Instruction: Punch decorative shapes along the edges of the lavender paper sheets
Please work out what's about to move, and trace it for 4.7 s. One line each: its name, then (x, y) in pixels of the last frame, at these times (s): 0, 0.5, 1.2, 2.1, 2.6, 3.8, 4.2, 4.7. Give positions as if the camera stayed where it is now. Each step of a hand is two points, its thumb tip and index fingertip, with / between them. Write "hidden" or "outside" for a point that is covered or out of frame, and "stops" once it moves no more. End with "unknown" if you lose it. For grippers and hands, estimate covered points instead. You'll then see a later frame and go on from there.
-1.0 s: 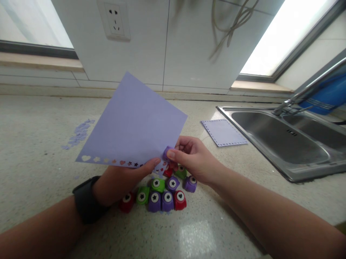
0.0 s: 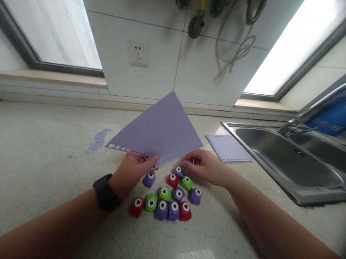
lavender paper sheet with two punched edges: (161, 132) (167, 135) (159, 132) (152, 128) (153, 128) (133, 120) (132, 119) (129, 120)
purple craft punch: (185, 165) (183, 175) stops
purple craft punch: (150, 179) (150, 179) (150, 179) (150, 179) (150, 179) (150, 179) (149, 179) (159, 167)
left hand: (162, 156)/(160, 158) (160, 153)/(159, 160) (160, 152)/(161, 158) (153, 145)/(156, 146) (152, 145)/(156, 145) (139, 135)/(139, 134) (140, 136)/(139, 135) (146, 140)/(144, 135)
right hand: (182, 164)/(183, 167) (189, 158)/(186, 163) (187, 147)/(185, 150) (183, 167)/(183, 173) (180, 159)/(179, 157) (162, 152)/(154, 145) (151, 183)/(143, 181) (158, 174)/(158, 168)

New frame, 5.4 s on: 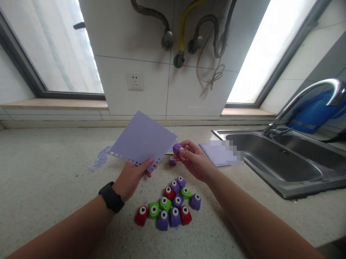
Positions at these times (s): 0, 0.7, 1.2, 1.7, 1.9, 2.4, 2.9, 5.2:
lavender paper sheet with two punched edges: (142, 141) (142, 142) (141, 143) (145, 144) (148, 145) (150, 147) (149, 148) hidden
purple craft punch: (177, 149) (189, 146) (187, 147) (180, 153) (175, 158) (169, 164) stops
right hand: (180, 150)/(182, 147) (185, 152)/(191, 142) (184, 155)/(189, 144) (178, 158)/(179, 151) (175, 159)/(175, 157) (169, 163)/(167, 163) (168, 165)/(166, 166) (167, 163)/(167, 167)

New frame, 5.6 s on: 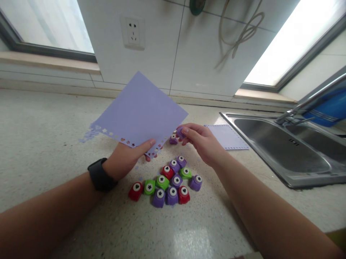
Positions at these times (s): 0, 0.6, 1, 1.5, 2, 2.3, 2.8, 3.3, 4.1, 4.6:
lavender paper sheet with two punched edges: hidden (150, 116) (155, 126) (159, 129) (153, 118) (143, 111) (123, 102) (127, 104) (129, 110) (124, 113)
purple craft punch: (180, 132) (173, 152) stops
red craft punch: hidden hidden hidden hidden hidden (152, 140) (152, 140) (163, 146) (204, 116) (213, 131)
right hand: (180, 129)/(175, 131) (171, 152)/(172, 150) (178, 142)/(175, 139) (179, 133)/(179, 135) (184, 126)/(181, 130) (184, 130)/(182, 131) (159, 147)/(150, 140) (161, 148)/(162, 145) (199, 123)/(209, 114) (194, 142)/(217, 127)

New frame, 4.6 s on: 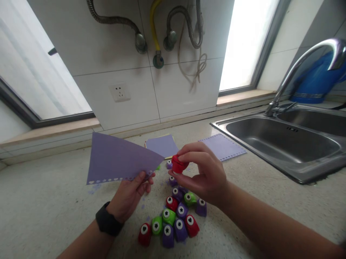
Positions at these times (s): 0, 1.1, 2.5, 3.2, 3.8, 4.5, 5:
lavender paper sheet with two punched edges: (120, 160) (118, 165) (141, 158) (140, 157) stops
red craft punch: (180, 163) (176, 170) (165, 171) (163, 173) stops
left hand: (146, 172)/(149, 173) (147, 173)/(150, 175) (157, 179)/(154, 169) (158, 178)/(157, 172) (157, 179)/(158, 176) stops
right hand: (174, 173)/(179, 161) (166, 182)/(174, 167) (163, 169)/(164, 175) (161, 172)/(164, 176) stops

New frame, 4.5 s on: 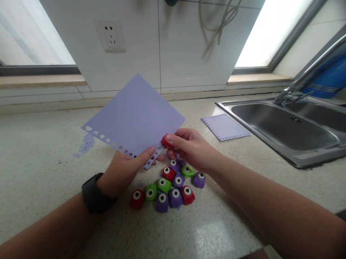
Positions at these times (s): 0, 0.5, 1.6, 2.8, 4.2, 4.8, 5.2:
lavender paper sheet with two punched edges: (135, 119) (134, 118) (133, 118) (133, 119) (151, 127) (160, 110) (161, 107)
red craft punch: (167, 141) (166, 140) (165, 140) (180, 139) (181, 148) stops
left hand: (158, 147)/(158, 145) (158, 147)/(159, 145) (157, 147)/(157, 146) (146, 139)/(153, 137) (147, 145)/(153, 143) (137, 136)/(152, 142) (144, 143)/(155, 140)
right hand: (163, 137)/(165, 144) (162, 136)/(166, 144) (162, 137)/(164, 144) (175, 134)/(182, 144) (176, 130)/(178, 134) (182, 121)/(182, 124) (182, 120)/(182, 124)

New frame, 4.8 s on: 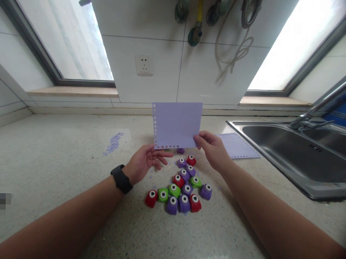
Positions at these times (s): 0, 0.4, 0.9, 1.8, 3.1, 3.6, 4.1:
lavender paper sheet with two punched edges: (177, 126) (178, 123) (176, 128) (176, 187) (167, 230) (164, 227) (163, 227)
left hand: (156, 145)/(167, 151) (162, 151)/(170, 150) (164, 154)/(172, 156) (169, 178)/(172, 172) (157, 235)/(156, 229) (155, 230)/(159, 217) (154, 230)/(159, 211)
right hand: (194, 137)/(194, 140) (195, 136)/(195, 139) (196, 135)/(195, 139) (194, 148)/(187, 148) (207, 220)/(202, 221) (206, 221)/(200, 213) (210, 220)/(203, 214)

